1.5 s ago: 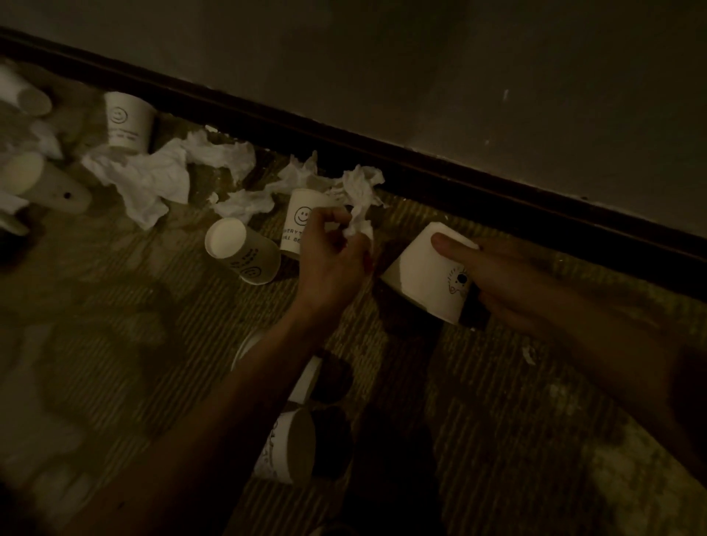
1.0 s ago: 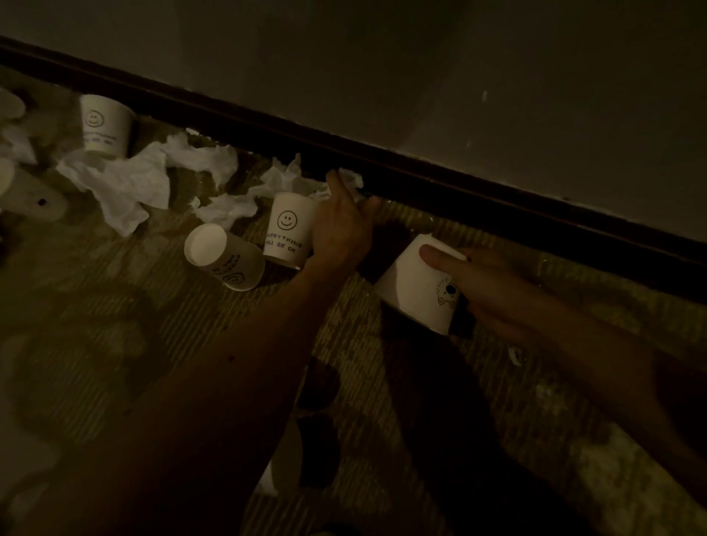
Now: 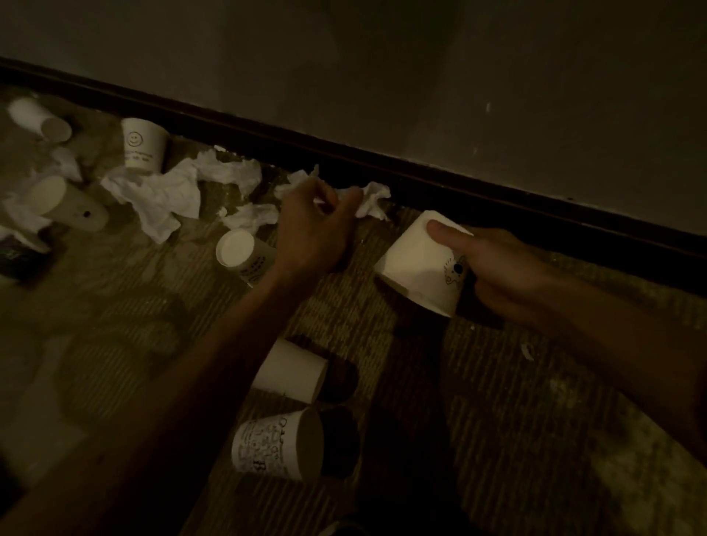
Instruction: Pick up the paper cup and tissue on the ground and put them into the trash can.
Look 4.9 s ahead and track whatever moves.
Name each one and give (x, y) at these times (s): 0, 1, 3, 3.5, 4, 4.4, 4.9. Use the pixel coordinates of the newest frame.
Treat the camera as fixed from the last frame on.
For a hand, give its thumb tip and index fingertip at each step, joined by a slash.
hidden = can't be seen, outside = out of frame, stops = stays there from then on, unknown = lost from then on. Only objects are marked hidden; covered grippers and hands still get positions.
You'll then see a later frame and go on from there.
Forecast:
white paper cup with lion drawing: (425, 263) (369, 253) hidden hidden hidden (253, 228) (248, 237)
twisted white tissue: (348, 197) (303, 171) hidden hidden hidden hidden hidden
small crumpled tissue: (251, 217) (251, 217) (251, 217) (213, 221) (180, 225) (158, 227) hidden
large crumpled tissue: (161, 198) (161, 198) (161, 198) (161, 198) (161, 198) (161, 198) (167, 228)
left hand: (354, 186)/(338, 211) (297, 155)/(290, 155) unknown
right hand: (424, 227)/(420, 232) (367, 221)/(367, 232) unknown

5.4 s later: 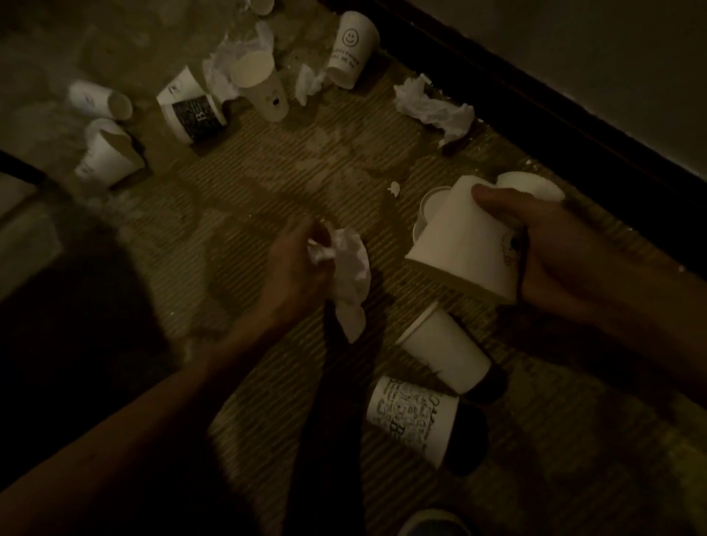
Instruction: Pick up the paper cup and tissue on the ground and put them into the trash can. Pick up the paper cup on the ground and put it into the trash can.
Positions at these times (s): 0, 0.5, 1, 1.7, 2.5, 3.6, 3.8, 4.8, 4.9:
white paper cup with lion drawing: (466, 240) (475, 270) (569, 349) hidden hidden hidden hidden hidden hidden
white paper cup with blue cartoon: (444, 348) (444, 348) (444, 348) (444, 348) (444, 348) (444, 348) (444, 348) (510, 357) (512, 372)
large crumpled tissue: (347, 276) (348, 288) (395, 257) hidden hidden hidden hidden hidden hidden
left hand: (330, 255)/(332, 241) (389, 299)/(356, 275) (408, 250)/(408, 244) unknown
right hand: (472, 189)/(456, 195) (465, 218)/(455, 231) (600, 297)/(541, 278) unknown

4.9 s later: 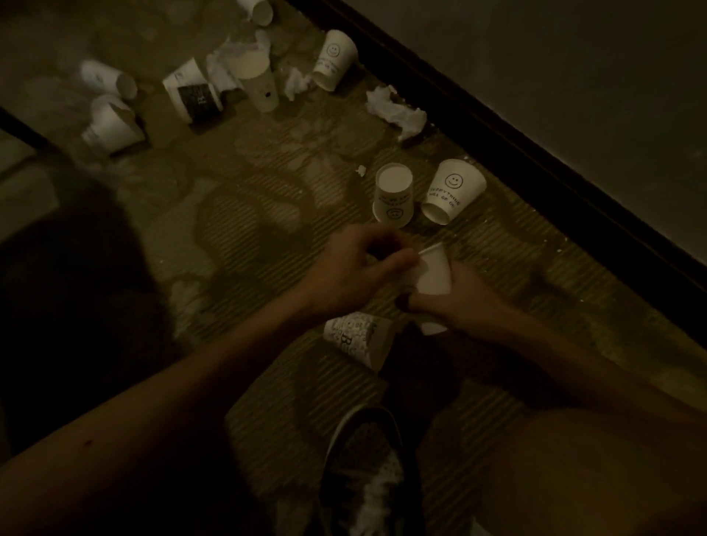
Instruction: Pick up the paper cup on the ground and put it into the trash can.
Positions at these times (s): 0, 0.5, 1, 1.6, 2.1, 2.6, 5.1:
white paper cup with blue cartoon: (429, 285) (427, 312) (447, 290) (463, 255) (492, 246) (487, 258) hidden
paper cup with doodle pattern: (360, 338) (368, 340) (363, 317) (408, 283) (434, 270) (432, 282) hidden
smiley paper cup: (393, 195) (393, 195) (393, 195) (393, 195) (400, 193) (342, 199) hidden
left hand: (413, 253)/(416, 256) (372, 370)/(376, 303) (370, 299)/(361, 303) (376, 229)/(397, 287) (411, 205)/(400, 158) (352, 237)/(346, 238) unknown
right hand: (396, 303)/(408, 280) (398, 322)/(411, 312) (430, 287)/(419, 285) (444, 253)/(439, 252) (469, 236)/(465, 242) (465, 249)/(460, 255) unknown

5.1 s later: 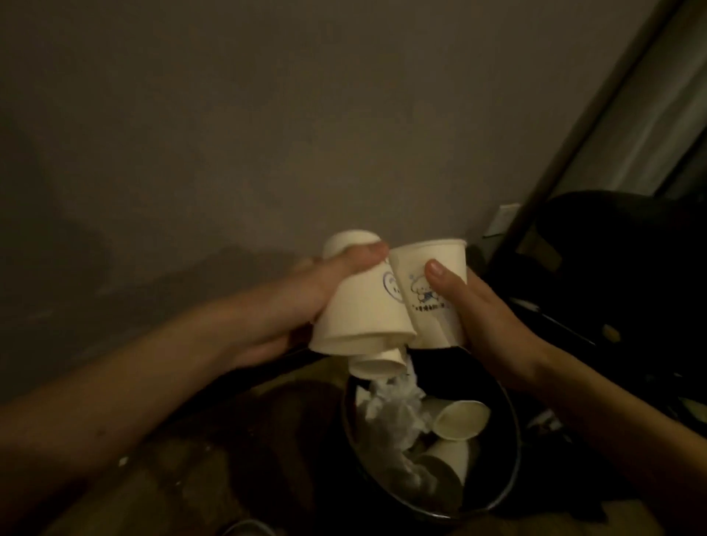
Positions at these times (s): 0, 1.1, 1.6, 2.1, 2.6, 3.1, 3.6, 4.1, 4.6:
white paper cup with blue cartoon: (431, 292) (449, 426) stops
paper cup with doodle pattern: (378, 362) (412, 407) (407, 399) stops
smiley paper cup: (360, 296) (392, 434) (377, 406) stops
left hand: (388, 262)/(388, 281) (428, 423)/(420, 381) (337, 294)/(305, 305) unknown
right hand: (425, 266)/(401, 261) (454, 417)/(468, 388) (388, 346)/(403, 352) unknown

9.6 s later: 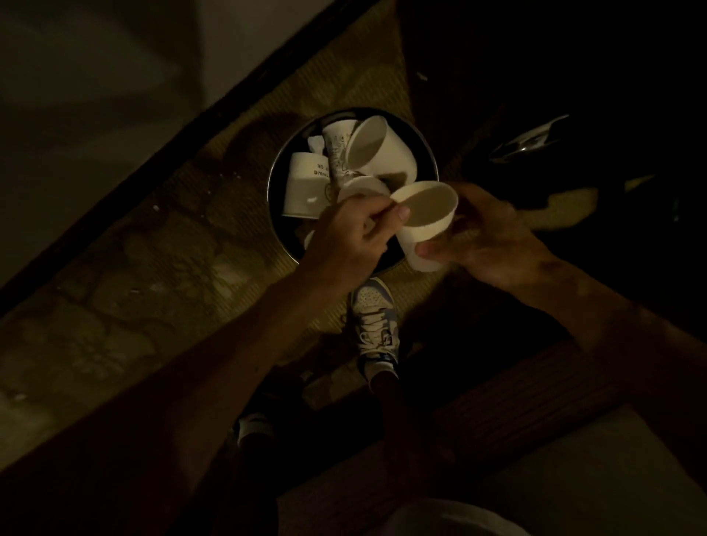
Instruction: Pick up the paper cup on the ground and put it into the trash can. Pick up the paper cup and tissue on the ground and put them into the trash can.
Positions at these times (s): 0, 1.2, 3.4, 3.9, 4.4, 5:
smiley paper cup: (424, 223) (198, 503) hidden hidden hidden hidden
long crumpled tissue: outside outside hidden (36, 329) (22, 345) (22, 358)
left hand: (400, 207)/(402, 217) outside unknown
right hand: (414, 248)/(426, 190) (102, 524)/(115, 520) outside unknown

